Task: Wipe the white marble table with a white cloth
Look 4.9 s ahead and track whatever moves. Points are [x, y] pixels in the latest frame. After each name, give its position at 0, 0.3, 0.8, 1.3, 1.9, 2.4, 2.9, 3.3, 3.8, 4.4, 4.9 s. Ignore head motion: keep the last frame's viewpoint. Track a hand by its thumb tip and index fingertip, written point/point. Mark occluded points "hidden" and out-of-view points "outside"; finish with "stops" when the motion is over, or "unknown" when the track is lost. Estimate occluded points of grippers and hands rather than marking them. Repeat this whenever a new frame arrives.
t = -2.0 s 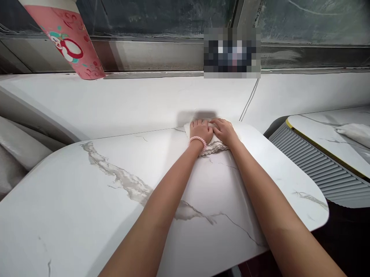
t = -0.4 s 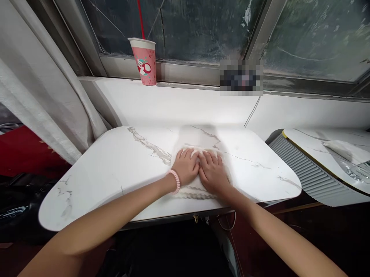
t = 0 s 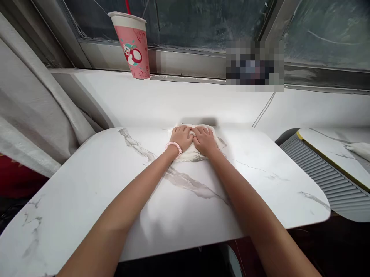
white cloth: [193, 145] [189, 138] [178, 152] [162, 217] [148, 163] [140, 140] [107, 157] [79, 224] [131, 208] [163, 141] [179, 146]
left hand: [191, 135]/[192, 132] [187, 128]/[188, 126] [176, 143]/[176, 136] [156, 199]/[163, 181] [146, 149]/[152, 142] [136, 130]/[142, 126] [104, 146]/[111, 140] [71, 205]/[86, 187] [125, 189]/[132, 175] [159, 132]/[162, 128] [175, 137]/[177, 133]
right hand: [195, 137]/[191, 131] [191, 131]/[188, 126] [180, 145]/[178, 138] [159, 208]/[160, 185] [148, 154]/[149, 145] [138, 131]/[139, 128] [103, 151]/[110, 142] [66, 223]/[79, 192] [128, 200]/[129, 181] [164, 135]/[160, 129] [180, 141]/[177, 134]

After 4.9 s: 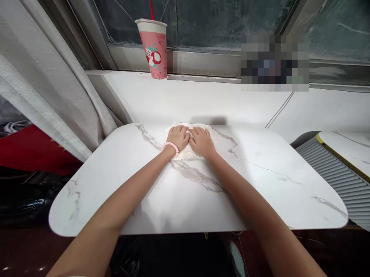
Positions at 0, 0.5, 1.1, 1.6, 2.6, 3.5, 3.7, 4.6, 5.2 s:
white cloth: [190, 142] [205, 199] [215, 170] [212, 136] [255, 186] [281, 170] [266, 152] [262, 151] [259, 196]
left hand: [187, 133]/[189, 130] [204, 183]/[200, 168] [214, 157]/[214, 149] [212, 126]/[212, 124] [256, 172]/[250, 159] [278, 160]/[272, 152] [266, 142]/[261, 137] [263, 143]/[257, 136] [261, 186]/[255, 172]
right hand: [191, 138]/[188, 131] [208, 191]/[201, 174] [219, 162]/[214, 152] [215, 129]/[211, 125] [258, 176]/[249, 160] [283, 162]/[271, 151] [269, 144]/[260, 138] [266, 145]/[258, 138] [262, 187]/[253, 173]

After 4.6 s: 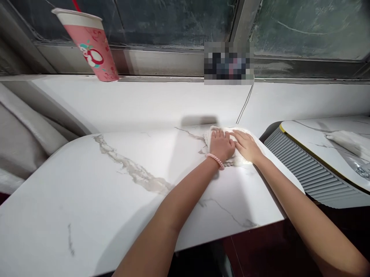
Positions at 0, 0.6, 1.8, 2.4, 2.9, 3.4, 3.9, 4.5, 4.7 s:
white cloth: [233, 148] [229, 197] [193, 137] [184, 148] [180, 207] [156, 184] [156, 145] [146, 144] [142, 159]
left hand: [232, 140]/[227, 133] [229, 186]/[224, 172] [191, 126]/[192, 124] [178, 139]/[181, 136] [174, 192]/[179, 178] [151, 170]/[158, 163] [150, 134]/[155, 131] [140, 134]/[145, 131] [135, 149]/[142, 144]
right hand: [236, 141]/[228, 134] [230, 187]/[222, 173] [196, 127]/[192, 123] [186, 141]/[181, 135] [182, 196]/[178, 178] [159, 173]/[155, 161] [157, 136]/[153, 131] [146, 136]/[145, 131] [142, 152]/[142, 143]

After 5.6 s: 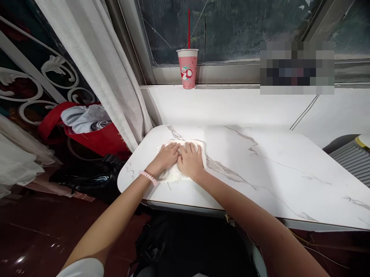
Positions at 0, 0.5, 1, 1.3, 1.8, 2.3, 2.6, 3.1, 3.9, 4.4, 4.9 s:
white cloth: [179, 162] [188, 136] [180, 131] [176, 139] [154, 181] [150, 158] [161, 140] [167, 132] [161, 178] [184, 173] [193, 135]
left hand: [177, 151]/[181, 146] [186, 127]/[191, 125] [179, 123]/[183, 122] [173, 130]/[177, 128] [150, 170]/[156, 160] [148, 150]/[154, 144] [160, 133]/[164, 130] [167, 124]/[170, 122] [158, 166]/[158, 156] [181, 161]/[183, 152] [191, 127]/[193, 125]
right hand: [180, 154]/[179, 145] [191, 129]/[190, 127] [182, 125]/[183, 123] [177, 133]/[178, 129] [152, 177]/[156, 161] [149, 154]/[152, 144] [161, 135]/[163, 130] [168, 125]/[169, 123] [161, 170]/[160, 158] [186, 166]/[184, 155] [195, 130]/[192, 125]

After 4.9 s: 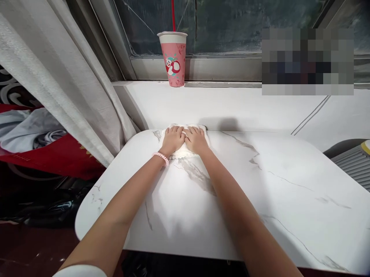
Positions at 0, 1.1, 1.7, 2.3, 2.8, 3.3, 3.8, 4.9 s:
white cloth: [184, 143] [217, 213] [229, 176] [222, 143] [234, 148] [257, 204] [301, 213] [285, 150]
left hand: [182, 133]/[184, 130] [214, 198]/[211, 176] [229, 163]/[227, 153] [221, 134]/[221, 130] [234, 138]/[232, 134] [254, 187]/[247, 170] [307, 198]/[293, 178] [287, 139]/[278, 133]
right hand: [186, 137]/[183, 131] [221, 207]/[212, 185] [235, 161]/[229, 152] [226, 134]/[222, 130] [239, 139]/[233, 133] [259, 190]/[249, 172] [313, 201]/[295, 181] [288, 139]/[279, 134]

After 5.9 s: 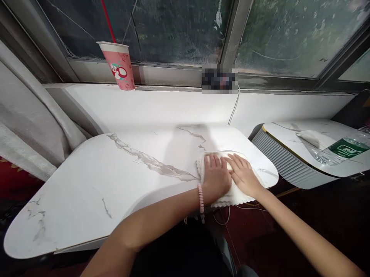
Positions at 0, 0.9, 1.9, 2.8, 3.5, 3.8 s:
white cloth: [228, 179] [188, 137] [182, 192] [153, 147] [120, 145] [107, 164]
left hand: [230, 171]/[224, 158] [185, 126]/[187, 125] [179, 177]/[180, 166] [151, 136]/[154, 132] [116, 135]/[120, 131] [101, 154]/[105, 148]
right hand: [231, 169]/[224, 159] [189, 127]/[187, 124] [182, 181]/[180, 167] [154, 138]/[154, 134] [119, 136]/[121, 133] [105, 155]/[106, 148]

